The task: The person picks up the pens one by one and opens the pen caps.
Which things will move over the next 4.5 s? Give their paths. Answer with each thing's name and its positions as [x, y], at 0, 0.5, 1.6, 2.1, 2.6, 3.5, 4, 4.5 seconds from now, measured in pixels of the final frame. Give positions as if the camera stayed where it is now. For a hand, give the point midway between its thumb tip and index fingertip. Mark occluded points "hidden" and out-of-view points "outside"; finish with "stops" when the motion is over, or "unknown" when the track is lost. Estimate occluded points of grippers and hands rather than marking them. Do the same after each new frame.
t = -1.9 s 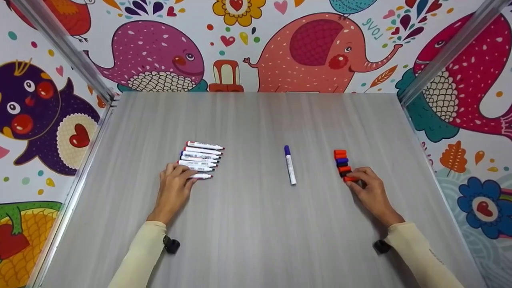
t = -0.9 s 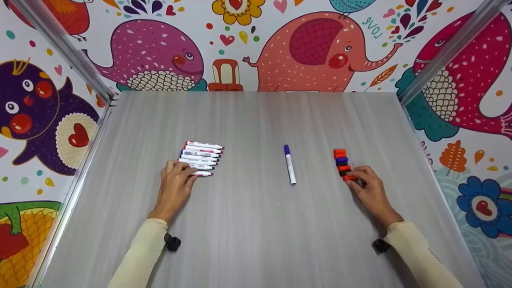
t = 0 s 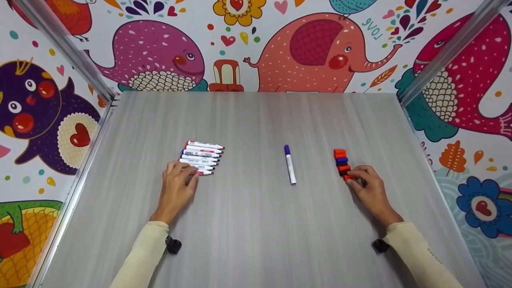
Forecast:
left hand: [197, 176] [201, 177] [237, 182] [252, 183] [265, 184] [283, 182] [290, 182] [291, 181]
right hand: [347, 182] [345, 181] [324, 172] [314, 167] [307, 165] [297, 158] [296, 156] [289, 154]

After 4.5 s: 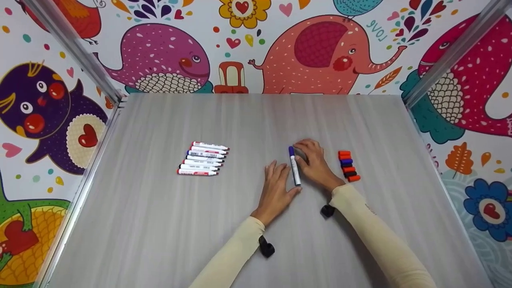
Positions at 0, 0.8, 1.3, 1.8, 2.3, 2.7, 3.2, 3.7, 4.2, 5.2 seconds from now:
white marker with blue tip: [295, 170] [295, 170] [294, 171] [294, 171] [288, 168] [282, 168] [280, 175] [278, 177] [277, 178] [281, 181]
blue marker cap: [291, 150] [291, 150] [289, 152] [294, 152] [300, 153] [301, 158] [299, 171] [299, 178] stops
left hand: [295, 182] [297, 181] [297, 180] [294, 181] [284, 177] [278, 174] [283, 179] [285, 182] stops
right hand: [294, 155] [291, 153] [291, 154] [295, 153] [299, 156] [299, 162] [296, 176] [296, 184] [292, 187] [289, 187]

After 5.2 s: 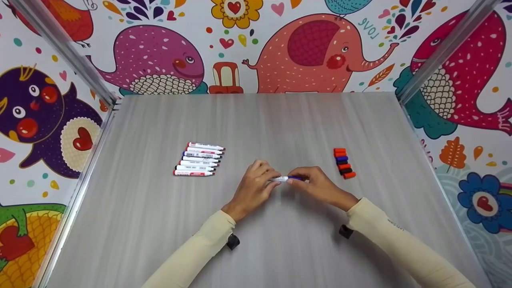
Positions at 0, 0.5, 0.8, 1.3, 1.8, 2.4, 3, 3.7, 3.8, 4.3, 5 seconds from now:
white marker with blue tip: [277, 179] [277, 179] [277, 179] [275, 176] [274, 176] [267, 176] [252, 179] [231, 183] [227, 183] [215, 184] [200, 186]
blue marker cap: [296, 177] [296, 178] [294, 178] [295, 175] [298, 175] [302, 177] [307, 178] [321, 180] [323, 180] [331, 181] [343, 181]
left hand: [281, 183] [281, 183] [280, 182] [276, 180] [274, 180] [269, 181] [255, 184] [233, 187] [230, 187] [216, 188] [201, 191]
right hand: [285, 186] [284, 186] [283, 187] [287, 184] [289, 183] [295, 184] [302, 185] [318, 186] [320, 186] [328, 187] [340, 187]

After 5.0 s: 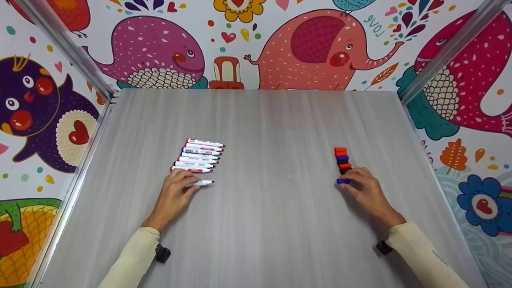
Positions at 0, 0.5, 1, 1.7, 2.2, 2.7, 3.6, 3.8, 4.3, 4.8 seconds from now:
left hand: [200, 188] [193, 187] [193, 186] [196, 182] [198, 180] [199, 179] [199, 177] [198, 175] [200, 171] [206, 167]
right hand: [340, 186] [347, 186] [349, 186] [348, 185] [347, 184] [346, 183] [346, 183] [346, 182] [350, 176] [350, 168]

